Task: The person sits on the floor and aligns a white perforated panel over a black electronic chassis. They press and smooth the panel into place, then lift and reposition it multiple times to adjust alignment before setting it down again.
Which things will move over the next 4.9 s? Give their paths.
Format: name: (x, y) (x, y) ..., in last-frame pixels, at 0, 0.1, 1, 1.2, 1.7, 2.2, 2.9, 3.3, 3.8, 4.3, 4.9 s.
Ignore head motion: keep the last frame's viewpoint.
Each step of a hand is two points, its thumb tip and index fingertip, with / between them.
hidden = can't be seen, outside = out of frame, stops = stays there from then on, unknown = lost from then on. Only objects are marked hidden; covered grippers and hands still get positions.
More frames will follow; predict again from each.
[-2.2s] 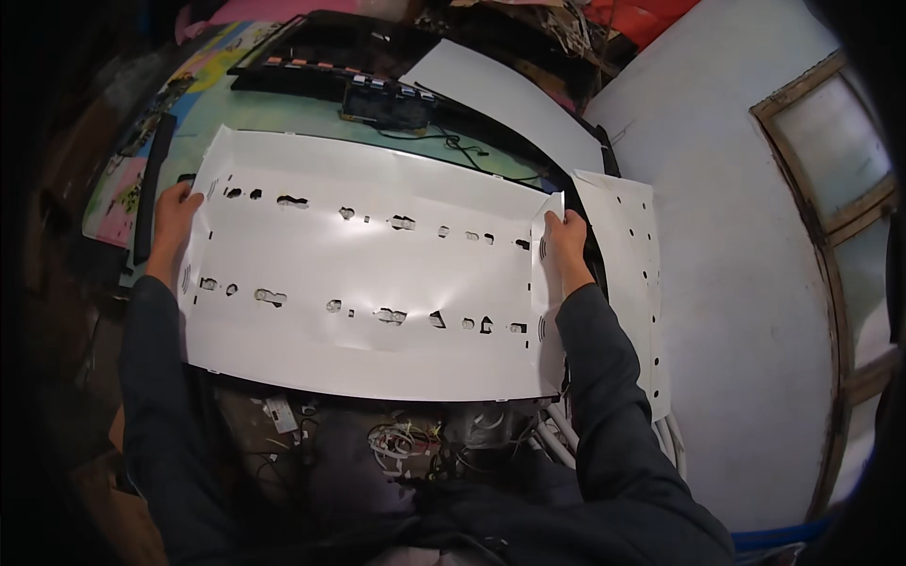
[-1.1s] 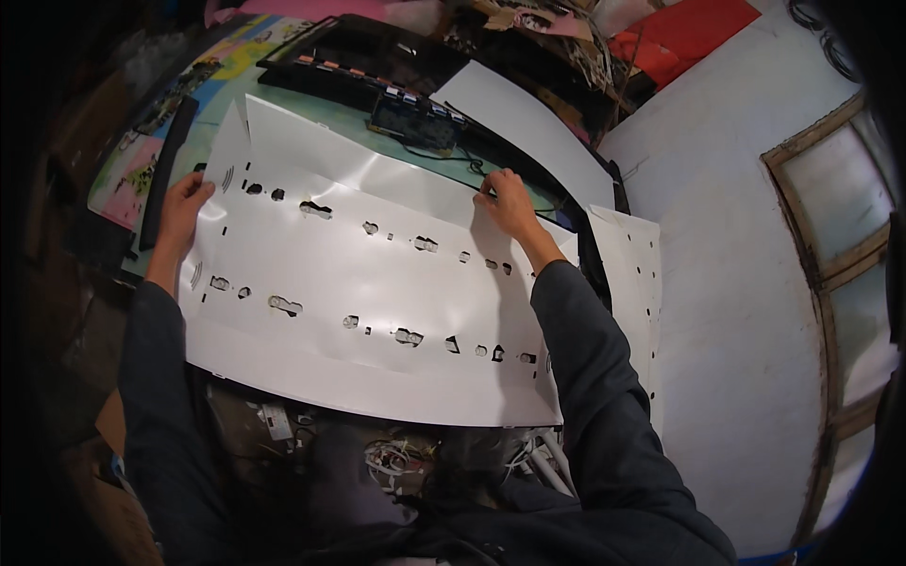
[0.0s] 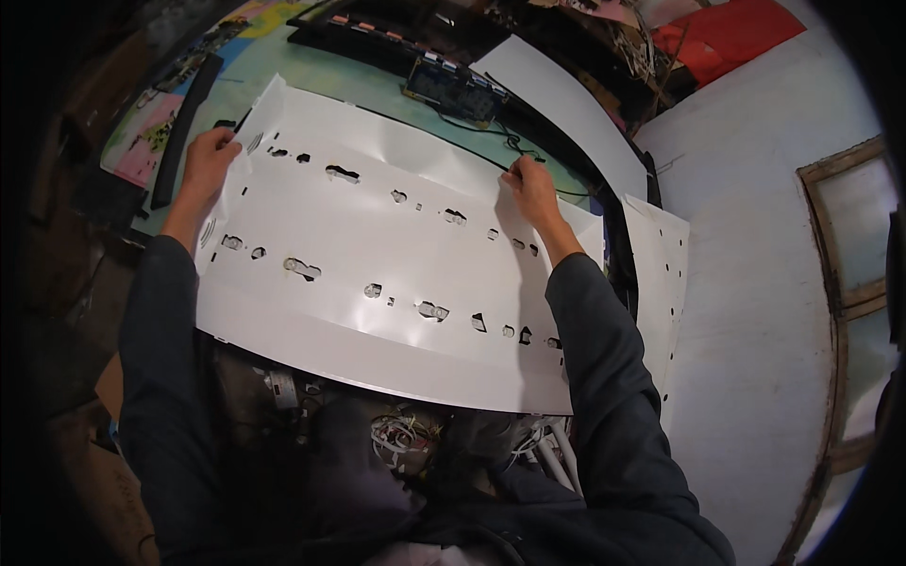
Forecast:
white perforated reflector panel: (402, 249) (403, 249) (393, 245) (389, 243) (383, 247) (381, 242) (384, 241) (380, 238) (363, 245) (367, 231) (371, 242)
left hand: (240, 146)/(238, 142) (240, 145)/(239, 141) (246, 145)/(247, 129) (246, 153)/(253, 133) (283, 198)/(283, 158) (286, 192)/(278, 150) (285, 179)/(283, 148) (278, 171)/(282, 135) (182, 268)/(153, 246) (198, 303)/(188, 282) (191, 297)/(191, 276)
right hand: (508, 175)/(516, 174) (508, 175)/(515, 175) (375, 230)/(367, 197) (361, 222)/(354, 189) (343, 214)/(336, 179) (338, 211)/(334, 178) (331, 205)/(328, 170) (308, 192)/(306, 158) (308, 187)/(304, 156) (318, 166)/(318, 137) (350, 108)/(364, 96)

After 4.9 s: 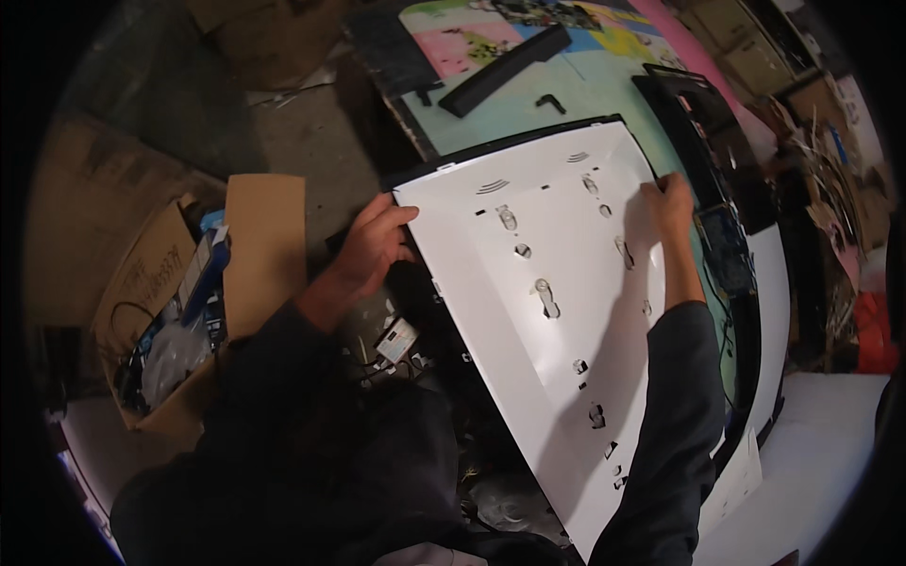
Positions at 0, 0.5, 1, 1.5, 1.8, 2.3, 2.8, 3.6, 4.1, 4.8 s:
right hand: (646, 183)/(661, 183) (652, 179)/(665, 180) (622, 185)/(624, 175) (587, 173)/(591, 170) (595, 173)/(596, 175) (599, 176)/(595, 176) (601, 181)/(596, 172) (595, 174)/(591, 169) (573, 171)/(584, 169) (514, 211)/(522, 199)

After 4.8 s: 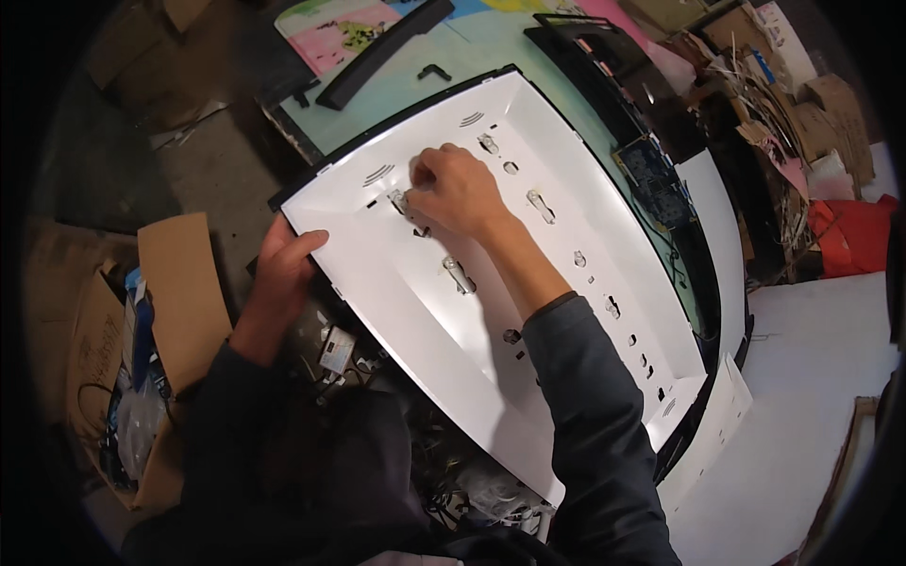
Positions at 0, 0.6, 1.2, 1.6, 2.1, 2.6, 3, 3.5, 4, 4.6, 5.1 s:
left hand: (320, 230)/(323, 195) (332, 223)/(324, 195) (349, 231)/(347, 204) (348, 232)/(347, 206) (349, 232)/(348, 208) (352, 232)/(351, 205) (349, 234)/(348, 208) (350, 234)/(352, 207) (352, 243)/(352, 216) (364, 254)/(360, 224) (364, 254)/(363, 224)
right hand: (416, 195)/(424, 180) (433, 195)/(435, 153) (397, 209)/(433, 152) (478, 151)/(482, 134) (501, 142)/(498, 139) (498, 136)/(499, 132) (458, 171)/(449, 162) (530, 173)/(504, 143) (524, 187)/(516, 161) (478, 211)/(491, 168) (461, 248)/(471, 193)

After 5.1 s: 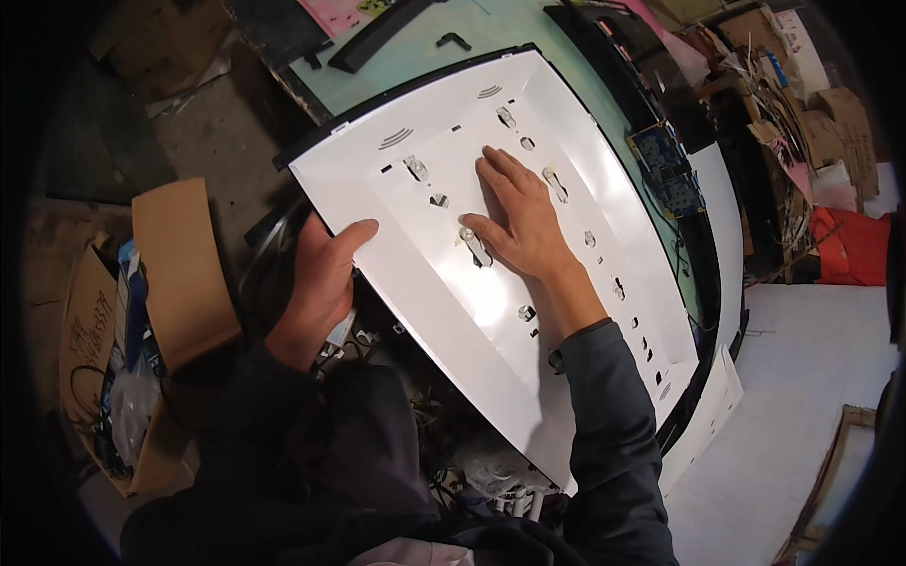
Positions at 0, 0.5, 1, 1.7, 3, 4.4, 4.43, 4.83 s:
right hand: (472, 219)/(485, 163) (462, 228)/(479, 172) (472, 223)/(479, 207) (480, 229)/(476, 221) (488, 223)/(487, 218) (465, 307)/(472, 298) (472, 270)/(481, 262) (484, 219)/(493, 217)

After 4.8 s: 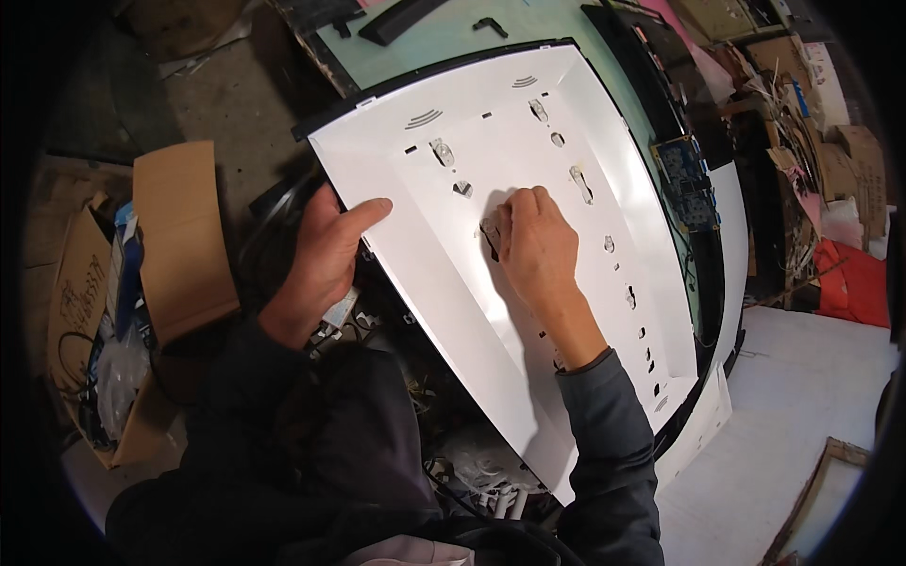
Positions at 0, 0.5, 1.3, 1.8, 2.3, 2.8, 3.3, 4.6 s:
white perforated reflector panel: (549, 253) (549, 252) (550, 252) (550, 248) (551, 241) (559, 252) (559, 250) (570, 279)
left hand: (387, 199)/(386, 170) (393, 220)/(398, 190) (400, 236)/(398, 193) (396, 228)/(390, 192) (393, 227)/(389, 189) (391, 223)/(389, 187) (390, 224)/(388, 186) (374, 210)/(371, 176)
right hand: (506, 212)/(515, 211) (473, 413)/(420, 401) (464, 254)/(480, 223) (427, 236)/(438, 172) (480, 182)/(521, 140) (520, 236)/(551, 186) (533, 189)/(586, 157) (588, 278)/(623, 257)

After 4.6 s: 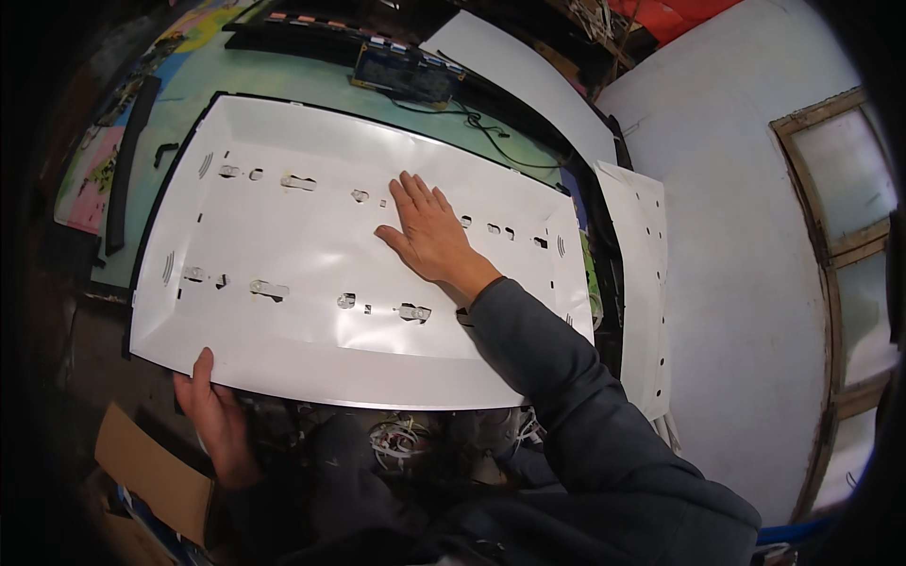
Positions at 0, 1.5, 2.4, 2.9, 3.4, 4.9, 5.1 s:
left hand: (202, 352)/(189, 331) (197, 350)/(186, 332) (242, 352)/(239, 334) (280, 353)/(259, 331) (299, 351)/(297, 339) (364, 347)/(364, 334) (364, 350)/(363, 338)
right hand: (380, 231)/(398, 184) (491, 242)/(516, 212) (489, 241)/(497, 210) (489, 283)/(499, 242) (476, 313)/(476, 275) (401, 312)/(404, 263) (355, 305)/(355, 253)

